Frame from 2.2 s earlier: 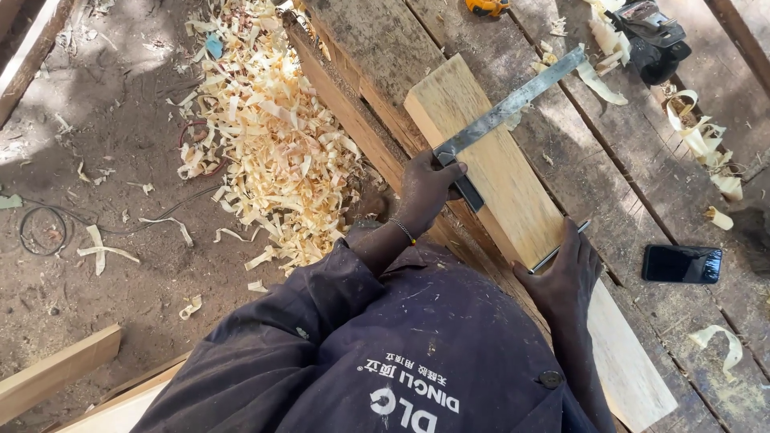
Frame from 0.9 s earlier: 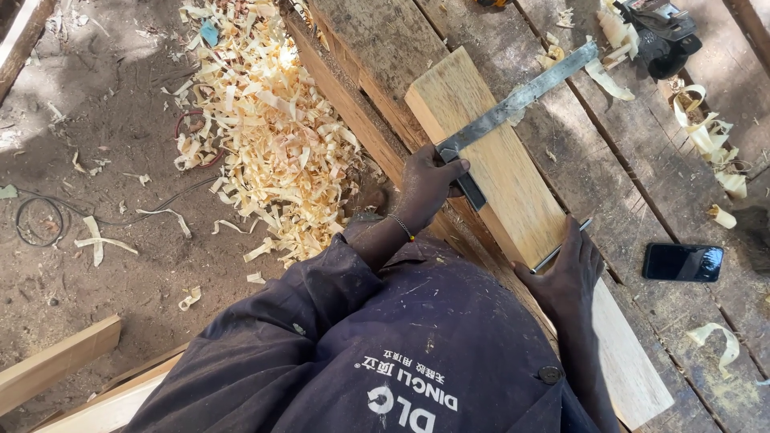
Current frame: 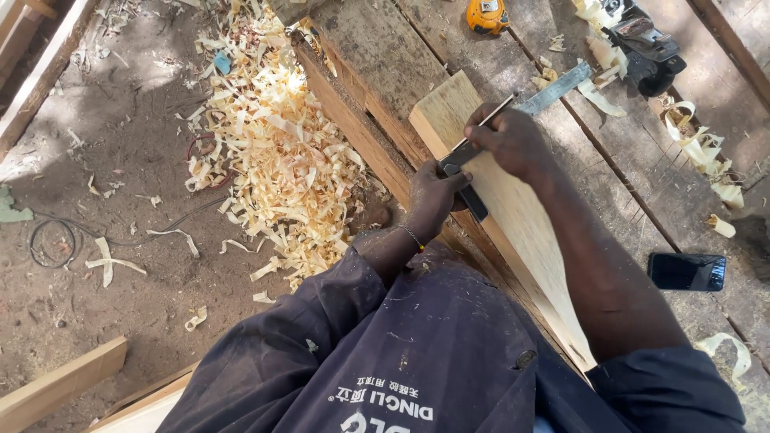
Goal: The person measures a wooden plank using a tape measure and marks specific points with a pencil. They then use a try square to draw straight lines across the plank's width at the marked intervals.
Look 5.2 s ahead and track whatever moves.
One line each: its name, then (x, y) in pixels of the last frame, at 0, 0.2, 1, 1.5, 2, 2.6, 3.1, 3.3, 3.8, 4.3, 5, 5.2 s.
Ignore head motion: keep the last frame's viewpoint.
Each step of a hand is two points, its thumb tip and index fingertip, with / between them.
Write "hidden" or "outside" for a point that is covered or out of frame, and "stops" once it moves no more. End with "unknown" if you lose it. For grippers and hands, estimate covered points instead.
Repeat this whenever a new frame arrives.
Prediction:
metal try square with black handle: (496, 127) (489, 136) (497, 133) (554, 174) (746, 326) outside (650, 344) (660, 342) (665, 345) (665, 345) stops
thin silver pencil: (484, 121) (500, 91) (519, 177) (532, 232) (641, 347) outside (579, 392) (587, 393) (595, 395) (595, 397) (680, 415) (654, 429)
left hand: (470, 172)/(457, 171) (469, 173)/(454, 171) (472, 168)/(449, 166) (507, 219)/(497, 212) (529, 287)/(589, 259) (556, 313)/(618, 287) (567, 373)/(622, 382) (575, 366)/(624, 375) (581, 369)/(627, 378) (585, 374)/(626, 378) (593, 379)/(626, 375) (587, 370)/(621, 373)
right hand: (469, 132)/(467, 134) (480, 105)/(480, 113) (541, 80)/(536, 86) (504, 232)/(515, 211) (625, 307)/(647, 315) outside (589, 372)/(585, 367) (594, 367)/(590, 359) (601, 375)/(595, 368) (600, 376)/(593, 369) (686, 409)/(686, 404) (654, 407)/(647, 406)

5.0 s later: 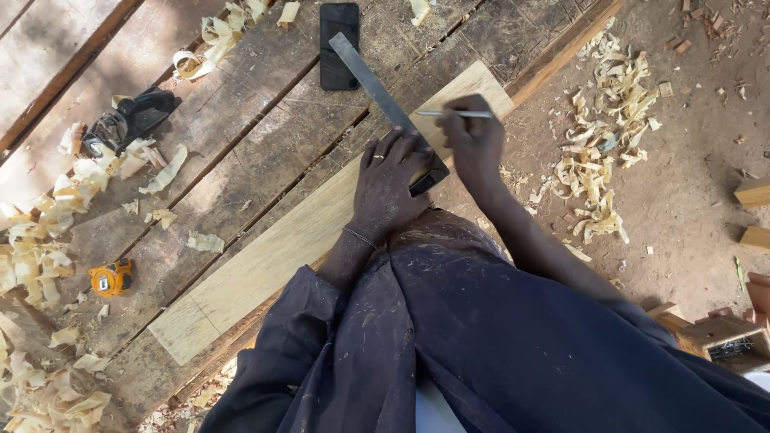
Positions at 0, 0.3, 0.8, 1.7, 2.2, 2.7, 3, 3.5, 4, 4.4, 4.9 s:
thin silver pencil: (457, 113) (477, 137) (476, 147) (478, 108) (487, 110) (491, 105) (491, 104) (497, 100) (503, 93) (509, 93) (516, 88)
right hand: (449, 109)/(447, 105) (453, 137)/(454, 142) (454, 139)/(452, 144) (455, 112)/(450, 109) (459, 115)/(453, 116) (466, 105)/(460, 105) (466, 104)/(460, 104) (472, 101)/(465, 99) (477, 95)/(470, 96) (485, 89)/(478, 92) (490, 88)/(483, 87)

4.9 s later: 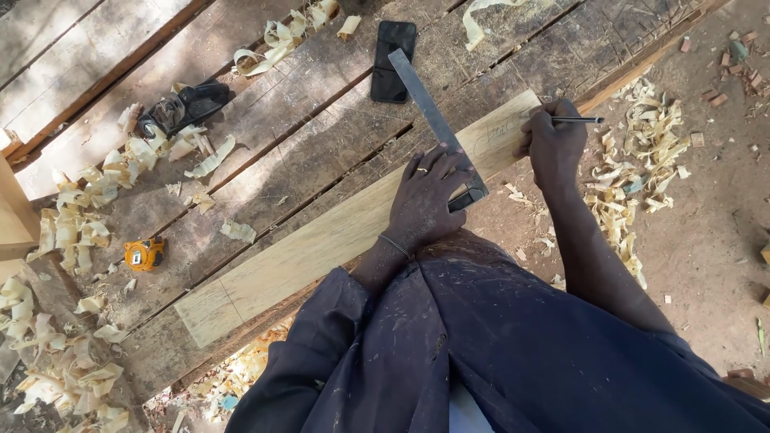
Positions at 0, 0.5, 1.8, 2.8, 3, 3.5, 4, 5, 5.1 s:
pale wooden plank: (362, 219) (362, 219) (362, 219) (362, 219) (371, 209) (383, 204) (452, 127) (425, 142) (425, 142)
metal try square with black handle: (443, 130) (443, 129) (443, 131) (438, 142) (387, 177) (174, 307) (196, 313) (223, 226) (221, 224)
thin silver pencil: (565, 119) (567, 118) (569, 121) (515, 180) (443, 183) (398, 204) (481, 114) (332, 223) (328, 219)
left hand: (461, 214)/(472, 174) (460, 216)/(471, 175) (462, 212)/(472, 176) (445, 221)/(447, 206) (409, 246)/(403, 231) (284, 286)/(258, 289) (292, 275)/(276, 282) (293, 236)/(280, 231) (293, 235)/(281, 231)
right hand: (539, 115)/(532, 114) (538, 114)/(532, 113) (542, 112)/(535, 111) (502, 154)/(500, 135) (416, 202)/(412, 158) (407, 233)/(359, 187) (462, 128)/(443, 93) (308, 226)/(306, 226) (306, 227)/(304, 227)

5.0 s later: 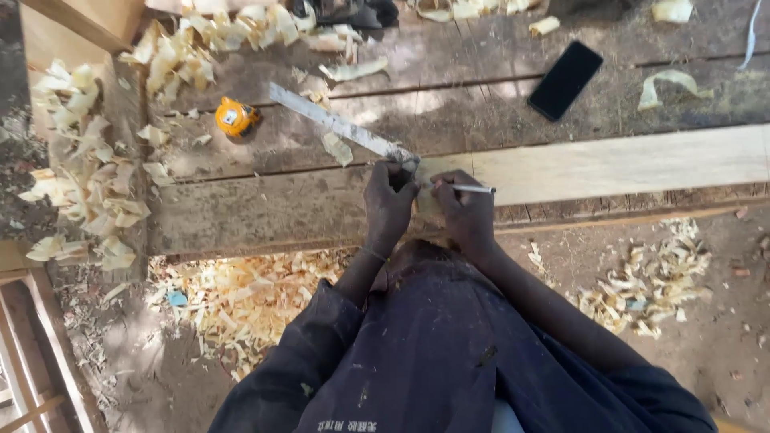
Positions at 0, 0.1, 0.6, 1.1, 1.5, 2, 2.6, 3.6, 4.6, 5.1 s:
metal try square with black handle: (355, 132) (352, 129) (356, 138) (354, 136) (355, 138) (355, 139) (356, 137) (357, 138) (357, 136) (312, 118)
thin silver pencil: (464, 188) (463, 182) (470, 175) (469, 174) (472, 175) (471, 175) (478, 171) (483, 169) (544, 203) (616, 230)
left hand: (414, 179)/(400, 168) (413, 178)/(399, 167) (413, 177)/(396, 167) (413, 177)/(395, 168) (412, 176)/(396, 169) (413, 178)/(398, 171) (412, 177)/(398, 170) (412, 176)/(398, 170) (410, 178)/(397, 171) (372, 168)/(364, 160)
right hand: (442, 177)/(434, 177) (439, 178)/(431, 176) (449, 172)/(438, 172) (449, 170)/(438, 170) (453, 169)/(440, 170) (454, 169)/(441, 170) (461, 166)/(448, 167) (467, 164)/(455, 166) (520, 193)/(508, 193) (595, 214)/(585, 211)

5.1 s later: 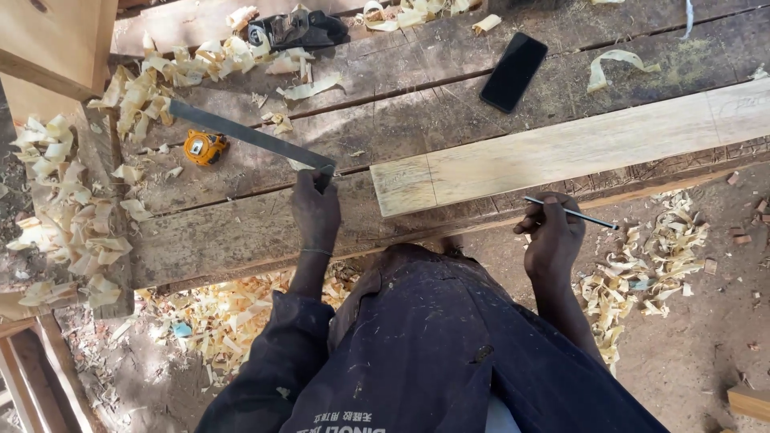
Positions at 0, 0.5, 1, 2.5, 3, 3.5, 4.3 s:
pale wooden plank: (577, 147) (577, 147) (595, 145) (504, 186) (538, 180) (485, 194) (430, 194)
thin silver pencil: (570, 213) (587, 212) (599, 215) (744, 132) hidden hidden hidden
left hand: (333, 182)/(325, 175) (313, 192)/(310, 182) (462, 185)/(447, 149) (381, 149)/(378, 132) (333, 209)/(321, 191) (279, 237)/(276, 217) (219, 203)/(228, 218)
right hand: (548, 200)/(538, 198) (565, 200)/(556, 199) (582, 202)/(574, 203) (739, 114)/(741, 110) unknown

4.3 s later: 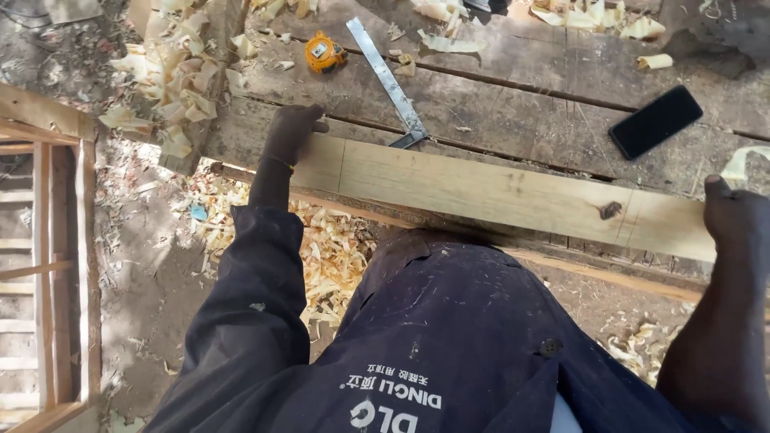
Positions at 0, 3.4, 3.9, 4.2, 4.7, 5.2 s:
metal try square with black handle: (393, 89) (351, 110) (349, 113) (349, 110) (344, 108) (343, 107)
thin silver pencil: hidden hidden hidden (433, 139) (387, 143) (371, 155)
left hand: (322, 108)/(321, 126) (331, 195)/(355, 155) (330, 190)/(352, 158) (330, 195)/(350, 160) stops

